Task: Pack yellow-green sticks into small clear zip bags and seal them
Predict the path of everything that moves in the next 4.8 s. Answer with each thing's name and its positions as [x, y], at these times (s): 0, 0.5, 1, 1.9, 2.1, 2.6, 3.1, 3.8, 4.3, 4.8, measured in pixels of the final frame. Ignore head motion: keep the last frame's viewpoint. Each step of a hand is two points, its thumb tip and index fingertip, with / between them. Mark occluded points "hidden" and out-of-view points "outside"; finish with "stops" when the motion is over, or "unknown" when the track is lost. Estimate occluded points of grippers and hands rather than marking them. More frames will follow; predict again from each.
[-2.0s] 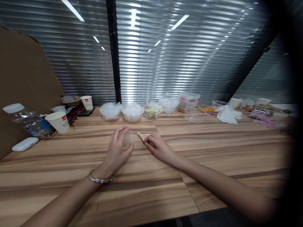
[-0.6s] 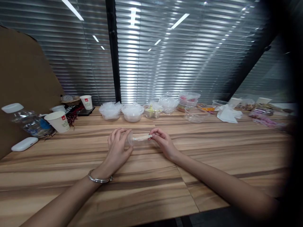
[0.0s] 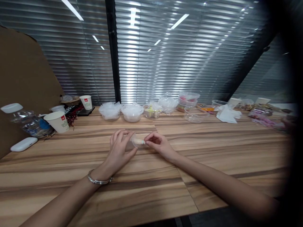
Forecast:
small clear zip bag: [134, 142] [137, 146] [139, 147] [136, 152] [135, 153] [133, 151] [134, 155] [134, 157] [134, 158] [134, 155]
cream-colored stick: [138, 141] [139, 147] [140, 145] [138, 152] [137, 152] [134, 149] [135, 154] [135, 157] [134, 154] [133, 154]
left hand: [135, 147]/[136, 132] [139, 151]/[141, 136] [141, 153]/[141, 138] [136, 140]/[146, 145] [134, 139]/[146, 146] [132, 137]/[144, 143] [133, 140]/[145, 147] [135, 142]/[146, 150] [135, 142]/[145, 151] [134, 142]/[144, 148]
right hand: [147, 142]/[147, 141] [146, 147]/[144, 146] [148, 142]/[146, 143] [149, 143]/[146, 143] [149, 142]/[146, 143] [147, 147]/[141, 138] [148, 144]/[142, 143] [145, 149]/[142, 147] [145, 148]/[145, 148] [146, 147]/[144, 149]

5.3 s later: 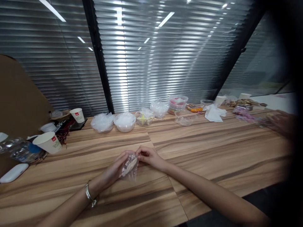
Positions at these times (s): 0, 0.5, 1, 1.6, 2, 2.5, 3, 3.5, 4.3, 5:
small clear zip bag: [130, 166] [136, 154] [135, 157] [134, 159] [134, 156] [134, 157] [133, 158] [133, 159] [133, 154] [134, 155]
cream-colored stick: [130, 166] [136, 153] [135, 157] [135, 161] [135, 157] [135, 158] [134, 159] [134, 161] [134, 154] [135, 156]
left hand: [129, 154]/[136, 155] [136, 151]/[138, 146] [136, 154]/[139, 150] [134, 154]/[138, 152] [134, 153]/[137, 150] [134, 153]/[138, 148] [135, 155]/[136, 151] [135, 156]/[137, 152] [133, 151]/[136, 145] [134, 152]/[138, 145]
right hand: [138, 158]/[137, 158] [139, 143]/[138, 142] [139, 145]/[140, 142] [139, 147]/[140, 144] [140, 144]/[139, 142] [138, 147]/[139, 145] stops

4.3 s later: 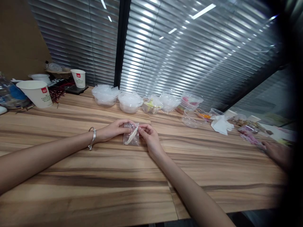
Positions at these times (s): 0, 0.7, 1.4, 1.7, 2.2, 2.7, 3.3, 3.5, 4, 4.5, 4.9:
cream-colored stick: [133, 135] [133, 136] [134, 141] [137, 140] [136, 141] [136, 139] [120, 123] [127, 122] [129, 124] [129, 127] [129, 127]
left hand: [134, 130]/[137, 126] [134, 132]/[139, 126] [132, 131]/[134, 130] [132, 132]/[135, 129] [132, 132]/[136, 128] [132, 131]/[135, 129] [125, 114]/[124, 112] [131, 123]/[130, 122] [130, 125]/[132, 123] [129, 123]/[132, 118] [127, 121]/[128, 113]

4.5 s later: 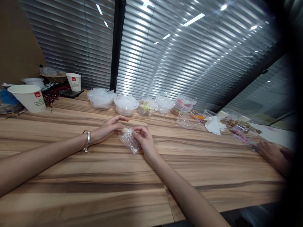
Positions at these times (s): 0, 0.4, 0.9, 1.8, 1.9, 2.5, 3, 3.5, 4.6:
cream-colored stick: [125, 130] [125, 130] [129, 135] [130, 139] stops
left hand: [125, 126]/[128, 121] [123, 124]/[124, 116] [126, 127]/[123, 122] [128, 130]/[129, 127] [128, 130]/[128, 128] [127, 132]/[129, 129] [127, 132]/[128, 130] [127, 131]/[130, 130] [127, 139]/[134, 130]

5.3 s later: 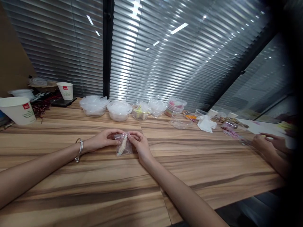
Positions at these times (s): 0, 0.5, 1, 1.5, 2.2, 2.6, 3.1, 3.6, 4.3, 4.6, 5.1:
small clear zip bag: [124, 144] [121, 145] [120, 145] [119, 147] [120, 143] [120, 144] [120, 144] [120, 145] [121, 142] [126, 137] [129, 137]
cream-colored stick: [123, 146] [120, 147] [118, 149] [117, 149] [120, 145] [120, 147] [120, 146] [120, 147] [120, 144] [127, 139] [129, 139]
right hand: [129, 136]/[129, 134] [127, 137]/[128, 136] [127, 138]/[128, 136] [126, 138]/[127, 136] [129, 135]/[129, 134] [128, 136]/[128, 135] [128, 136]/[128, 135] [128, 137]/[128, 136] [128, 136]/[129, 134] [134, 133]/[137, 132] [136, 134]/[139, 132]

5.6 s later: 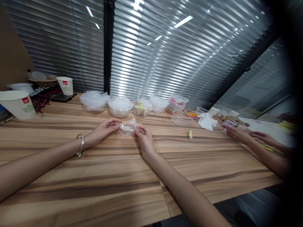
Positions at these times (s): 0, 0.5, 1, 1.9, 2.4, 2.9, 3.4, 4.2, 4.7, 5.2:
small clear zip bag: [128, 128] [125, 130] [125, 131] [126, 132] [126, 132] [125, 134] [126, 130] [126, 130] [126, 130] [125, 133]
cream-colored stick: [127, 129] [125, 132] [125, 133] [125, 133] [125, 134] [122, 135] [121, 129] [115, 125] stops
yellow-green stick: [190, 134] [190, 134] [171, 129] [130, 128] [140, 128] [130, 133] [132, 128] [127, 129] [125, 129] [123, 130]
left hand: [121, 126]/[123, 122] [123, 132]/[126, 127] [123, 132]/[126, 126] [123, 130]/[126, 124] [123, 132]/[127, 126] [122, 132]/[126, 124] [122, 130]/[122, 119] [121, 129]/[123, 121] [121, 130]/[124, 122] [122, 132]/[124, 123]
right hand: [136, 129]/[139, 127] [135, 129]/[132, 126] [164, 130]/[166, 131] [136, 131]/[137, 127] [150, 123]/[148, 127] [138, 126]/[137, 131] [140, 126]/[140, 128] [135, 130]/[136, 130] [133, 133]/[136, 130] [132, 131]/[134, 131]

